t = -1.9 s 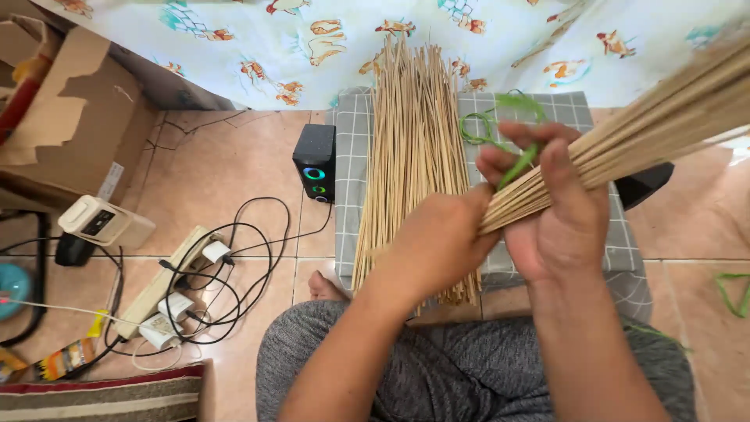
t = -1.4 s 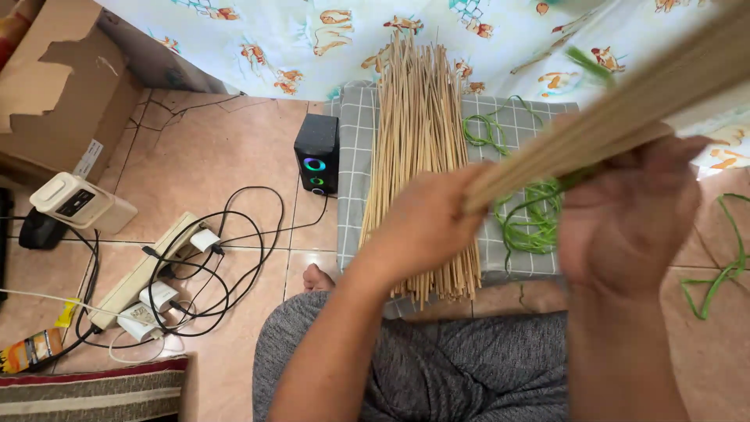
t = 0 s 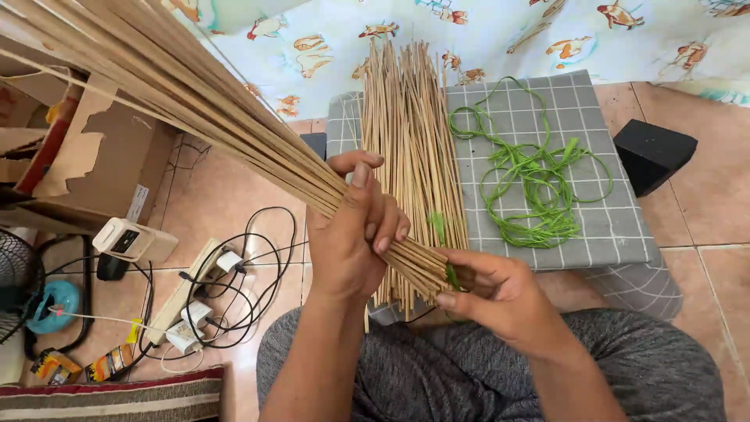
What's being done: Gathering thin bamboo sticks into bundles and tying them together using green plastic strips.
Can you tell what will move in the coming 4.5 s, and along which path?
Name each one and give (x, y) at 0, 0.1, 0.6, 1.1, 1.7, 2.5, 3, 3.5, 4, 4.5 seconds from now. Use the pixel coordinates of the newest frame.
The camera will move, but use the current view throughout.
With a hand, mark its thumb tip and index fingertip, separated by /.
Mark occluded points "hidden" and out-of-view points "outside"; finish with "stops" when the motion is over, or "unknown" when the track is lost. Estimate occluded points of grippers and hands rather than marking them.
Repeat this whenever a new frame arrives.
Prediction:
first bundle of bamboo sticks: (270, 152) (268, 157) (281, 154) (357, 139) (337, 169) (338, 287) (350, 289) (325, 264) (277, 253) (254, 254)
green plastic tying strip: (449, 267) (456, 265) (487, 249) hidden hidden (493, 206) (449, 227) (489, 221) (513, 292) (471, 283)
left hand: (360, 172)/(375, 162) (350, 171)/(365, 160) (384, 174)/(395, 157) (446, 194)/(447, 220) (482, 271)/(489, 197) (438, 291)/(441, 258) (444, 274)/(457, 223) (453, 240)/(469, 198) (480, 278)/(462, 279) (430, 268)/(416, 274)
right hand: (446, 308)/(431, 254) (452, 293)/(441, 259) (486, 258)/(478, 223) (447, 282)/(453, 268) (468, 277)/(497, 276) (513, 229)/(514, 210) (480, 263)/(476, 259) (471, 268)/(454, 249) (522, 235)/(511, 217) (508, 316)/(497, 299)

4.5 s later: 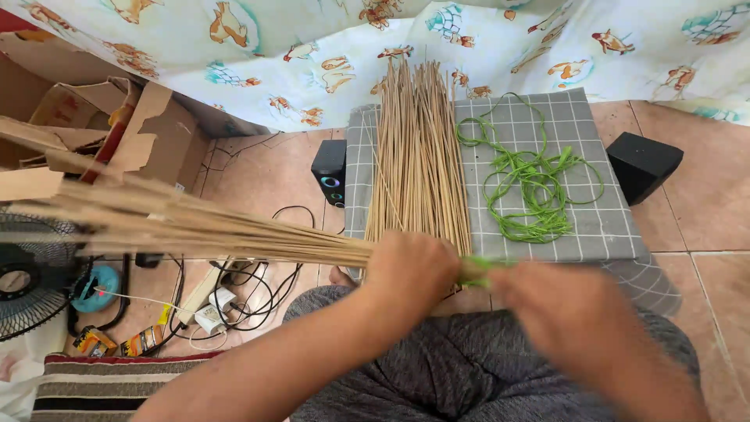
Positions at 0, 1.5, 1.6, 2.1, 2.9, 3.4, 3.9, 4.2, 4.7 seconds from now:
first bundle of bamboo sticks: (287, 241) (275, 251) (291, 249) (299, 254) (309, 264) (327, 295) (406, 358) (453, 351) (455, 323)
green plastic tying strip: (475, 270) (449, 269) (470, 291) (479, 301) (466, 259) (485, 308) (463, 275) (499, 269) (490, 252)
left hand: (439, 259)/(426, 265) (421, 250)/(410, 256) (432, 280)/(421, 282) (440, 288)/(428, 292) (438, 261)/(422, 252) (461, 299)/(451, 292) (472, 297)/(445, 281) (518, 291)/(507, 263) (479, 229)/(486, 233)
right hand: (505, 294)/(496, 281) (489, 361)/(471, 344) (520, 310)/(499, 295) (519, 297)/(504, 281) (466, 321)/(445, 317) (479, 262)/(465, 261) (503, 305)/(507, 310) (527, 270)/(522, 279) (518, 254)/(510, 256)

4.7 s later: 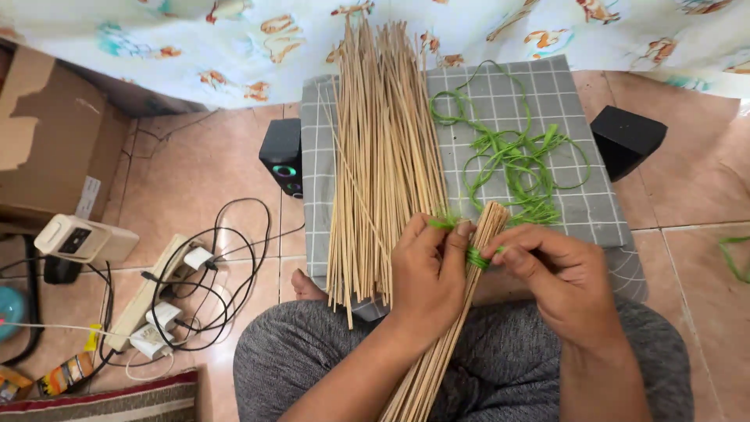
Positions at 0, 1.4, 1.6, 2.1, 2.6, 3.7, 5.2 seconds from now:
first bundle of bamboo sticks: (439, 346) (413, 346) (412, 346) (411, 350) (406, 351) (439, 336) (404, 344)
green plastic tying strip: (476, 256) (464, 264) (464, 265) (464, 258) (463, 259) (475, 245) (437, 251)
left hand: (465, 230)/(471, 234) (456, 241)/(482, 241) (442, 249)/(463, 245) (439, 259)/(443, 252) (442, 240)/(454, 259) (458, 247)/(469, 241) (421, 231)/(432, 195)
right hand: (508, 256)/(498, 258) (471, 253)/(453, 250) (473, 256)/(452, 248) (467, 259)/(456, 251) (466, 258)/(453, 249) (487, 242)/(517, 189) (466, 280)/(449, 254)

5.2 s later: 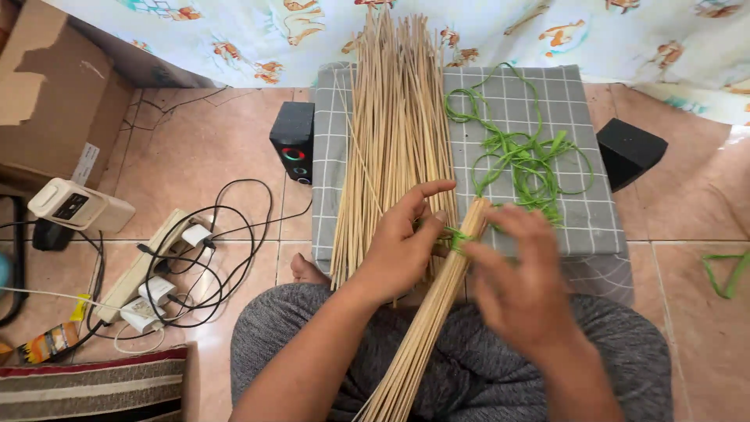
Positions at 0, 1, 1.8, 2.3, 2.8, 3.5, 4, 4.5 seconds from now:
first bundle of bamboo sticks: (428, 322) (652, 181) (572, 148) (558, 144) (563, 158) stops
green plastic tying strip: (457, 239) (687, 311) (580, 241) (577, 234) stops
left hand: (441, 220)/(454, 186) (378, 184)/(386, 168) (389, 185)/(369, 160) (385, 189)/(365, 190) (383, 182)/(362, 178) (383, 189)/(365, 173) (374, 183)/(359, 168) (373, 171)/(355, 161)
right hand: (480, 272)/(468, 244) (648, 296)/(690, 260) (572, 227)/(590, 199) (559, 222)/(581, 194) (577, 209)/(607, 181) (384, 265)/(387, 231) (391, 265)/(395, 228) (391, 266)/(393, 224)

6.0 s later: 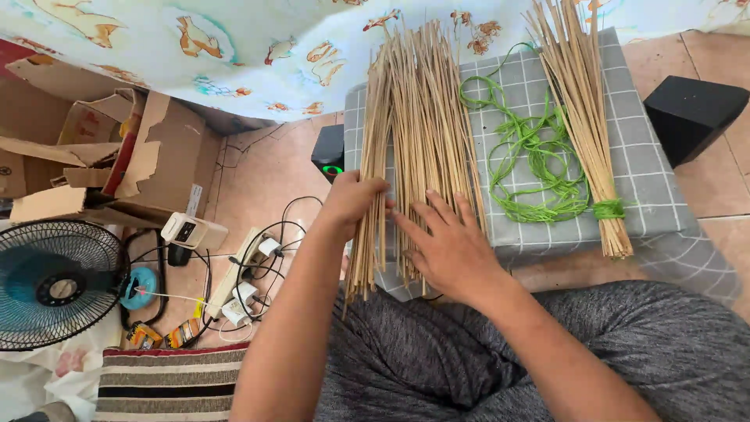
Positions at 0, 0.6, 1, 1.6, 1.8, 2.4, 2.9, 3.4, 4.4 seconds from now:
second bundle of bamboo sticks: (371, 176) (358, 186) (366, 220) (272, 119) (325, 118) (528, 118) (330, 119) (370, 110) (375, 109)
left hand: (383, 185)/(380, 184) (373, 188)/(372, 188) (381, 213)/(381, 213) (330, 136)/(312, 135) (357, 151)/(351, 162) (449, 230)/(450, 192) (342, 160)/(349, 148) (371, 167)/(361, 144) (375, 167)/(373, 152)
right hand: (412, 251)/(399, 218) (408, 247)/(399, 225) (411, 248)/(398, 229) (416, 253)/(399, 234) (416, 252)/(399, 231) (461, 134)/(476, 67) (502, 219)/(503, 208) (496, 256)/(510, 237) (494, 258)/(517, 247)

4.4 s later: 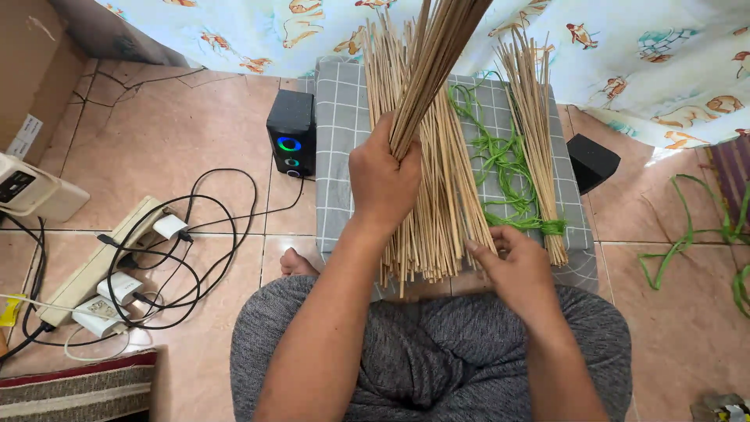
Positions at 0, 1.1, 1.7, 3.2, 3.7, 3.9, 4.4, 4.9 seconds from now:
second bundle of bamboo sticks: (424, 82) (375, 96) (389, 122) (402, 124) (418, 122) (416, 115) (406, 120) (368, 92)
small handful of bamboo sticks: (463, 176) (546, 197) (426, 146) hidden hidden hidden hidden hidden
left hand: (406, 141)/(408, 125) (411, 120)/(418, 132) (431, 155)/(440, 142) (481, 166)/(485, 151) (488, 179)/(480, 158) (476, 152)/(471, 145) (475, 166)/(474, 156) (395, 118)/(396, 117)
right hand: (467, 248)/(479, 241) (592, 290)/(575, 293) (447, 234)/(435, 248) (451, 262)/(456, 195) (422, 250)/(417, 240) (408, 257)/(417, 216) (423, 259)/(427, 243) (484, 201)/(481, 196)

